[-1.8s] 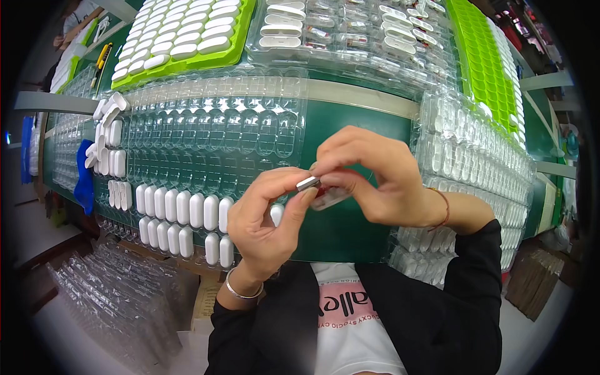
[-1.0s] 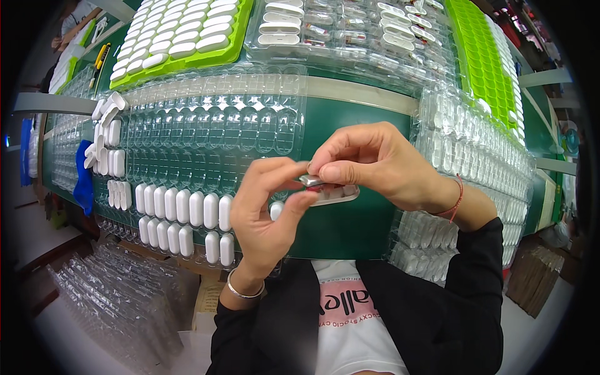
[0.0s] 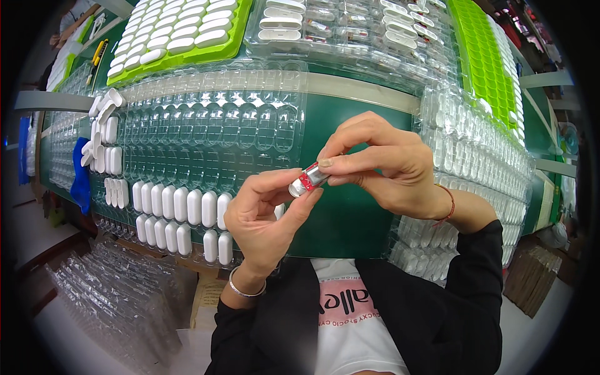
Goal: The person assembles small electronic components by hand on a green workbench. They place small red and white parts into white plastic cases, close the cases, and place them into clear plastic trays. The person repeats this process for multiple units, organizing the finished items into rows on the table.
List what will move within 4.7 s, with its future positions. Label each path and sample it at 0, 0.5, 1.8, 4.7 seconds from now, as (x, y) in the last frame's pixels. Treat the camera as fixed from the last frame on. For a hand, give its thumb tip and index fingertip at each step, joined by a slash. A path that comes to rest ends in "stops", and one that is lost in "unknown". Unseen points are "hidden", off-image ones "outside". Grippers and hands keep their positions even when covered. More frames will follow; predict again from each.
white insert with red circuit board and silver battery: (308, 180) (308, 181) (311, 179) (322, 209)
left hand: (312, 194)/(293, 173) (312, 195)/(295, 174) (306, 199)/(300, 172) (308, 204)/(302, 163)
right hand: (338, 176)/(326, 171) (338, 177)/(327, 175) (338, 200)/(327, 191) (336, 203)/(305, 198)

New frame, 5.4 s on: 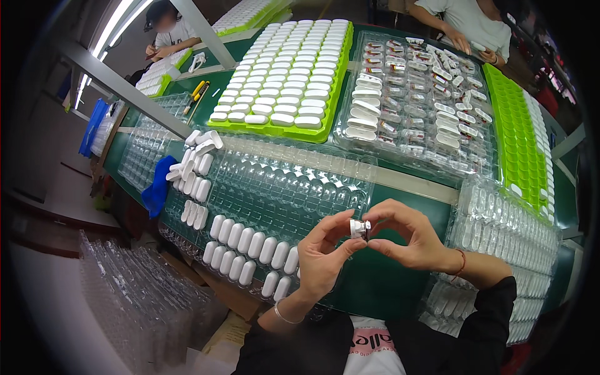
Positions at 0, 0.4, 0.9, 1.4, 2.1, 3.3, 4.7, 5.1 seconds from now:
white insert with red circuit board and silver battery: (360, 229) (366, 232) (363, 247) (331, 245) (361, 246) (350, 239) stops
left hand: (363, 244)/(356, 219) (363, 246)/(358, 226) (376, 254)/(367, 240) (360, 256)/(349, 239) (363, 251)/(351, 242) (347, 247)/(342, 224) (350, 245)/(344, 220) (349, 244)/(345, 218)
right hand: (371, 244)/(367, 222) (371, 246)/(366, 229) (380, 247)/(375, 236) (363, 248)/(356, 233) (373, 255)/(372, 258) (369, 256)/(365, 243) (372, 239)/(366, 229) (373, 237)/(366, 230)

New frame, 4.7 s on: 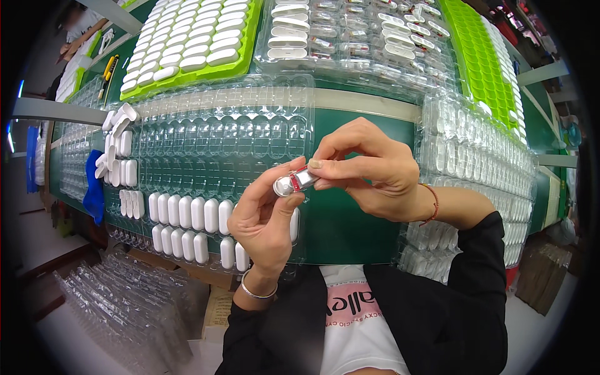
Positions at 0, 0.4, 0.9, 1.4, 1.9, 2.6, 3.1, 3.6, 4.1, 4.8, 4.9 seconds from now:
white insert with red circuit board and silver battery: (294, 182) (296, 179) (316, 142) (454, 16) outside outside hidden hidden hidden hidden hidden
white insert with red circuit board and silver battery: hidden hidden hidden outside outside (281, 126) (295, 182) (305, 195) (306, 200) (312, 193) (313, 196)
left hand: (298, 193)/(282, 163) (296, 193)/(282, 160) (299, 184)/(284, 152) (288, 178)/(288, 156) (310, 188)/(315, 177) (283, 169)/(302, 158) (303, 194)/(283, 171) (325, 206)/(296, 187) (326, 206)/(297, 191) (318, 202)/(296, 184) (309, 203)/(299, 185)
right hand: (324, 180)/(312, 170) (325, 177)/(313, 171) (343, 144)/(335, 132) (439, 26)/(439, 24) outside (326, 116)/(299, 114) (331, 173)/(306, 155) (329, 193)/(321, 175) (328, 200)/(326, 181) (336, 198)/(337, 169) (334, 201)/(333, 177)

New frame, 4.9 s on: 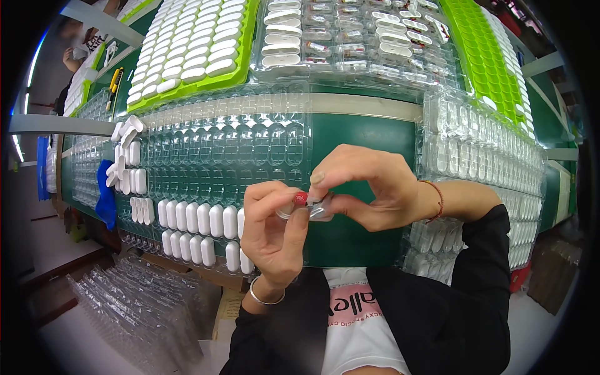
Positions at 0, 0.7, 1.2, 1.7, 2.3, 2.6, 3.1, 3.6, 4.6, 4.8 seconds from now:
left hand: (302, 209)/(290, 193) (307, 215)/(307, 206) (305, 208)/(309, 190) (299, 209)/(279, 189) (316, 208)/(290, 185) (313, 207)/(283, 188) (315, 215)/(282, 194) (318, 220)/(283, 198) (292, 208)/(287, 176) (296, 205)/(289, 177)
right hand: (324, 207)/(317, 185) (322, 209)/(310, 200) (325, 204)/(326, 186) (341, 217)/(331, 187) (319, 184)/(306, 155) (318, 178)/(301, 155) (318, 198)/(300, 180) (320, 201)/(304, 186) (318, 203)/(309, 188) (320, 200)/(312, 190)

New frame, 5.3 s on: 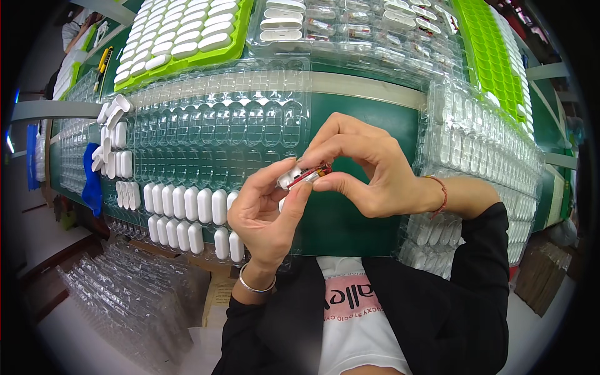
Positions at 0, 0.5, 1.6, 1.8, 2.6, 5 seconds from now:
white insert with red circuit board and silver battery: (303, 176) (298, 176) (442, 13) outside hidden hidden
white insert with red circuit board and silver battery: hidden hidden outside outside outside (305, 193)
left hand: (301, 186)/(283, 155) (302, 190)/(282, 157) (292, 181)/(299, 171) (288, 183)/(295, 171) (284, 175)/(289, 164) (298, 199)/(295, 183)
right hand: (318, 188)/(306, 164) (318, 184)/(306, 169) (444, 14)/(442, 9) outside outside (331, 195)/(314, 191)

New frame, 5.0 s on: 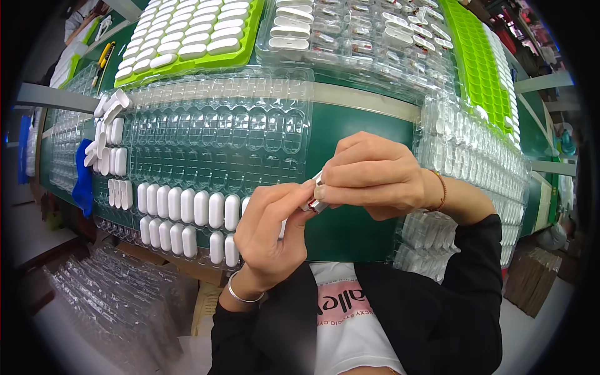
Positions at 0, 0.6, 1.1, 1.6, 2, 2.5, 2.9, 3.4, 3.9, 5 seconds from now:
white insert with red circuit board and silver battery: (316, 193) (317, 200) (317, 186) outside hidden hidden hidden hidden hidden hidden
white insert with red circuit board and silver battery: outside outside outside outside outside outside outside (302, 193) (317, 201) (303, 202)
left hand: (305, 200)/(307, 183) (306, 201)/(311, 183) (310, 193)/(317, 173) (297, 187)/(299, 157) (297, 179)/(303, 163) (296, 178)/(303, 166) (271, 171)/(277, 158) (299, 209)/(286, 179) (314, 207)/(303, 186) (309, 212)/(285, 192)
right hand: (339, 196)/(327, 190) (331, 204)/(322, 189) (344, 189)/(326, 182) outside outside outside (291, 23)/(279, 9) (330, 207)/(311, 184) (323, 215)/(332, 192) (327, 218)/(327, 191)

